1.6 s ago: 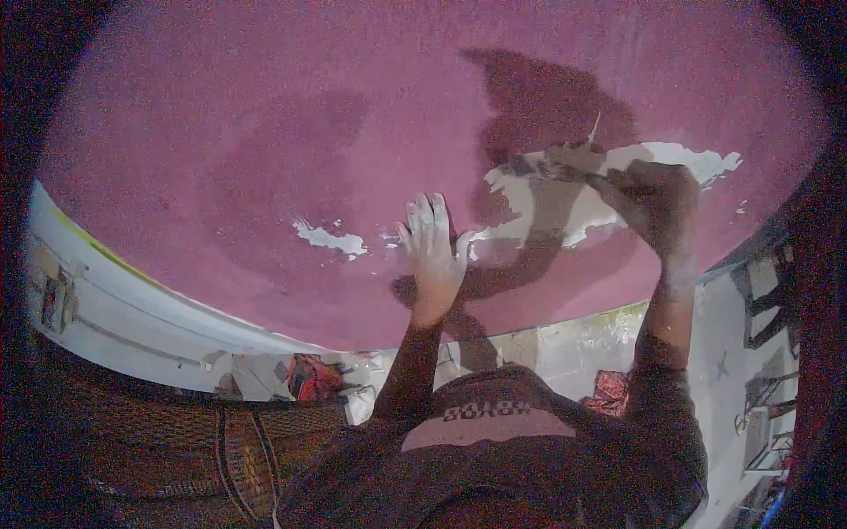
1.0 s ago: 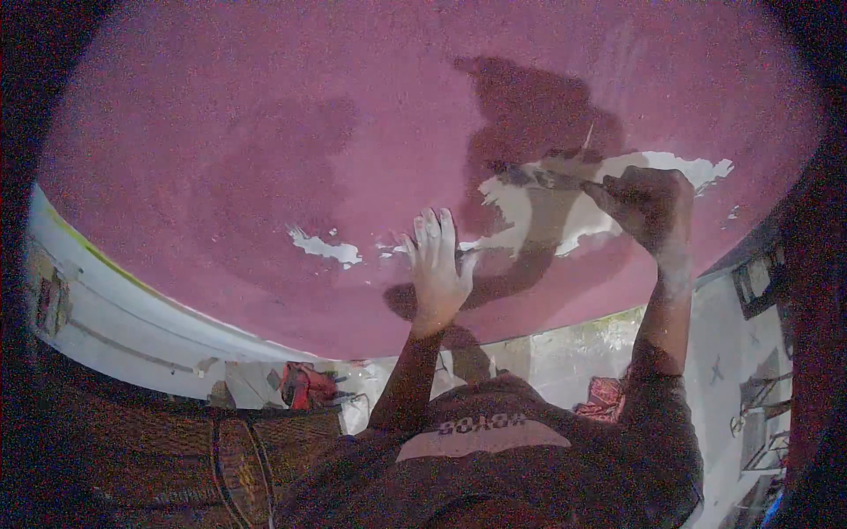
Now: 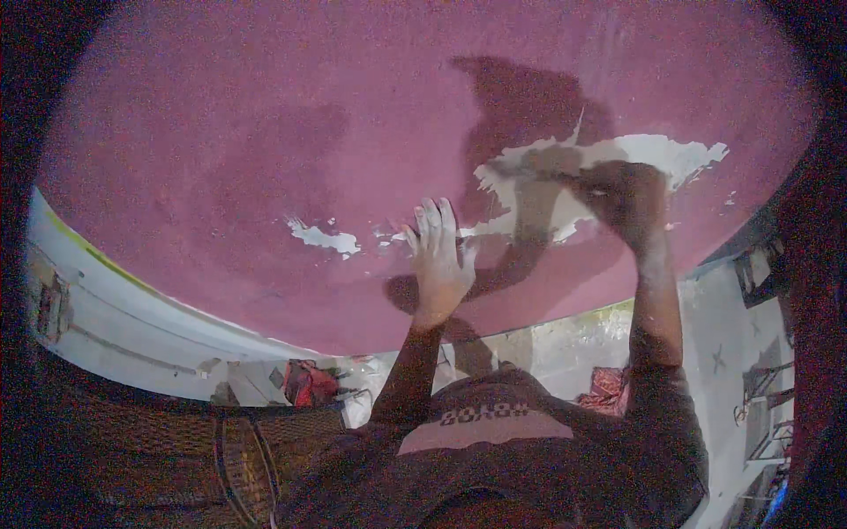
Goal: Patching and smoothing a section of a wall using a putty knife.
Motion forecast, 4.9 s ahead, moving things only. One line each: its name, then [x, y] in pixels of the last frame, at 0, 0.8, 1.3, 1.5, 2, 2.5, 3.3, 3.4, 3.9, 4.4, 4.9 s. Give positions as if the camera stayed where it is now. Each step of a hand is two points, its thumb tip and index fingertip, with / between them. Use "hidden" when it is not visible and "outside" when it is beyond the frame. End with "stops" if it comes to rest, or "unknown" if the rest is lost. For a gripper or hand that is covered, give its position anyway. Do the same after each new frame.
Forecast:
metal putty knife: [556, 175] [557, 180] [537, 195] [558, 189] [543, 198] [533, 212] [560, 214] [555, 221] [546, 218] [546, 216] [552, 214]
right hand: [576, 183]/[590, 177] [585, 193]/[604, 198] [569, 204]/[590, 206] [587, 201]/[597, 201] [566, 212]/[580, 210] [555, 222]/[565, 214] [586, 227]/[587, 214] [579, 241]/[579, 229] [570, 234]/[568, 226] [571, 228]/[567, 227] [570, 229]/[574, 229]

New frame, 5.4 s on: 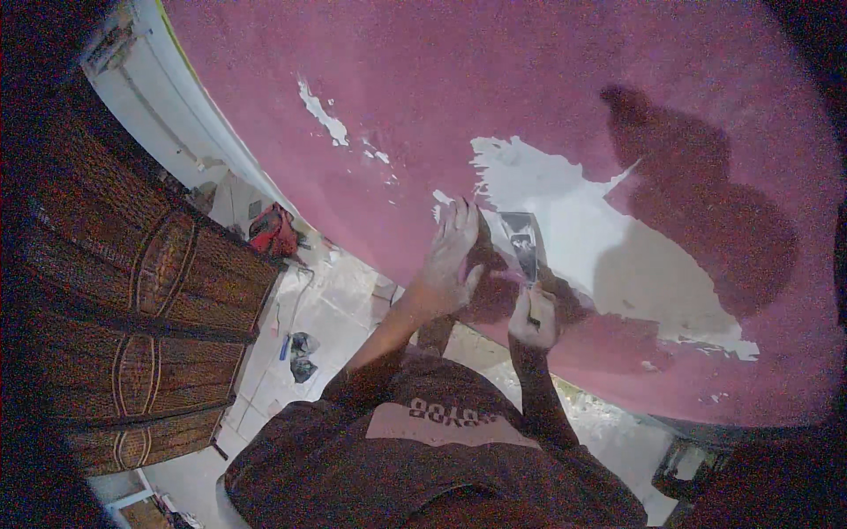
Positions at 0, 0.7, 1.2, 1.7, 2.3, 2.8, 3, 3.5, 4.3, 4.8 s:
metal putty knife: [527, 262] [492, 233] [483, 258] [456, 272] [437, 271] [451, 292] [481, 301] [529, 264] [502, 247] [513, 255]
left hand: [477, 266]/[474, 207] [443, 260]/[442, 262] [423, 256]/[424, 252] [436, 256]/[444, 239] [417, 237]/[420, 235] [404, 215]/[416, 219] [415, 192]/[438, 198] [460, 181]/[480, 162] [451, 191]/[465, 158] [451, 195]/[462, 152]
right hand: [522, 289]/[531, 287] [490, 262]/[496, 261] [485, 282]/[491, 279] [451, 296]/[459, 295] [437, 297]/[443, 296] [444, 316]/[448, 313] [472, 318]/[471, 320] [532, 295]/[534, 299] [519, 279]/[523, 282] [516, 285]/[521, 296]

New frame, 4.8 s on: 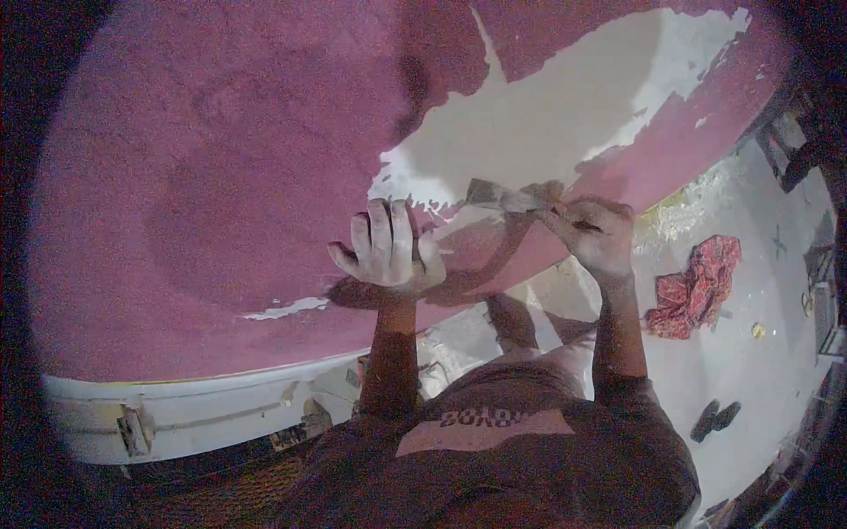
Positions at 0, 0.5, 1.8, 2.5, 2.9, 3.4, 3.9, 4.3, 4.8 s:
metal putty knife: [524, 201] [546, 207] [558, 196] [540, 195] [503, 256] [494, 239] [469, 245] [478, 241] [480, 251]
left hand: [428, 232]/[390, 199] [426, 235]/[395, 196] [433, 247]/[420, 204] [448, 253]/[432, 225] [491, 276]/[477, 269] [460, 281]/[454, 264] [460, 272]/[458, 256] [469, 252]/[476, 253] [440, 281]/[445, 280]
right hand: [555, 215]/[569, 218] [571, 227]/[581, 230] [576, 202]/[592, 185] [556, 212]/[562, 198] [537, 271]/[537, 271] [506, 256]/[505, 251] [476, 258]/[473, 255] [474, 272]/[481, 252] [474, 273]/[471, 266]

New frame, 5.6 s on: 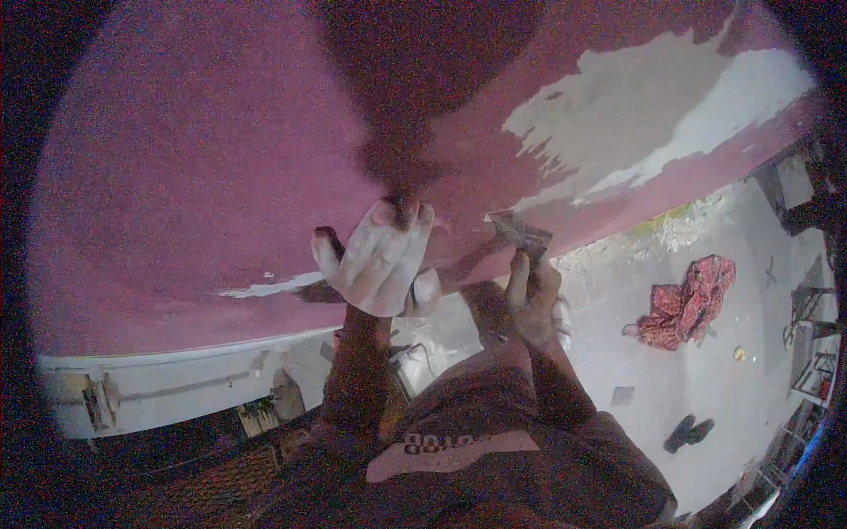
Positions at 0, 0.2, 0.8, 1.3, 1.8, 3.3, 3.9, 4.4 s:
metal putty knife: [529, 243] [531, 238] [528, 255] [496, 235] [482, 226] [497, 230] [481, 233] [471, 221]
left hand: [418, 227]/[420, 203] [414, 226]/[411, 205] [470, 289]/[460, 251] [493, 246]/[478, 244] [497, 223]/[470, 219] [490, 225]/[473, 223] [490, 233]/[466, 213] [488, 234]/[484, 236]
right hand: [522, 257]/[518, 248] [530, 258]/[529, 256] [553, 290]/[550, 257] [521, 288]/[535, 246] [500, 306]/[507, 246] [514, 269]/[513, 250] [497, 287]/[508, 243] [492, 280]/[492, 245]

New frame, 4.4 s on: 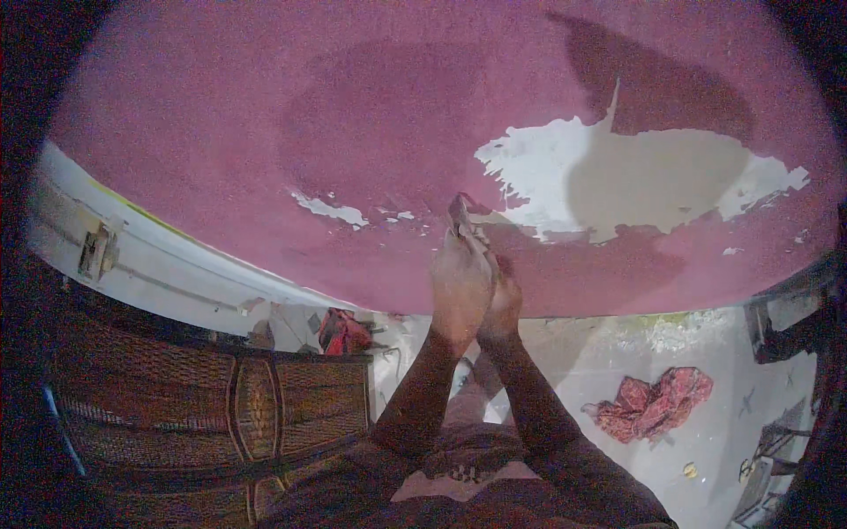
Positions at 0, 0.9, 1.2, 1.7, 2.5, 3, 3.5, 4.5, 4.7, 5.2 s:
metal putty knife: [468, 227] [470, 240] [474, 238] [499, 265] [524, 224] [518, 220] stops
left hand: [473, 233]/[472, 238] [479, 265]/[471, 262] [487, 264]/[473, 248] [459, 257]/[454, 239] [461, 234]/[416, 188] [458, 233]/[419, 189] [460, 238]/[418, 190] [453, 236]/[409, 189] unknown
right hand: [469, 276]/[478, 253] [474, 279]/[481, 260] [483, 275]/[482, 261] [513, 298]/[518, 286] [553, 255]/[555, 254] [547, 254]/[547, 249] [551, 244]/[555, 242] [555, 257]/[554, 248] [557, 249]/[557, 244] [559, 248]/[554, 240]

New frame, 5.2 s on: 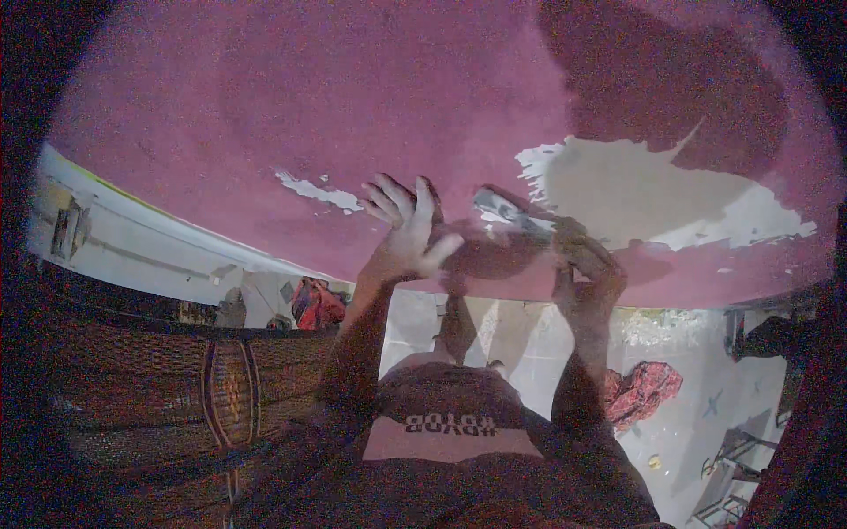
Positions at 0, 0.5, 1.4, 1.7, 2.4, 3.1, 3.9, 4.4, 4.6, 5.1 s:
metal putty knife: [532, 224] [532, 219] [535, 202] [541, 195] [524, 215] [556, 229] [537, 230] [525, 229] [536, 225] [530, 240]
left hand: [453, 232]/[417, 177] [422, 183]/[420, 147] [410, 151]/[413, 99] [399, 157]/[400, 114] [397, 185]/[404, 151] [432, 197]/[420, 161] [484, 227]/[396, 178] [480, 235]/[390, 179] [446, 212]/[398, 186] [409, 189]/[378, 180]
right hand: [575, 257]/[572, 250] [576, 258]/[573, 248] [594, 222]/[578, 204] [592, 227]/[585, 211] [592, 249]/[569, 227] [587, 274]/[598, 265] [592, 261]/[583, 253] [575, 257]/[567, 246] [588, 259]/[577, 248] [549, 273]/[555, 267]

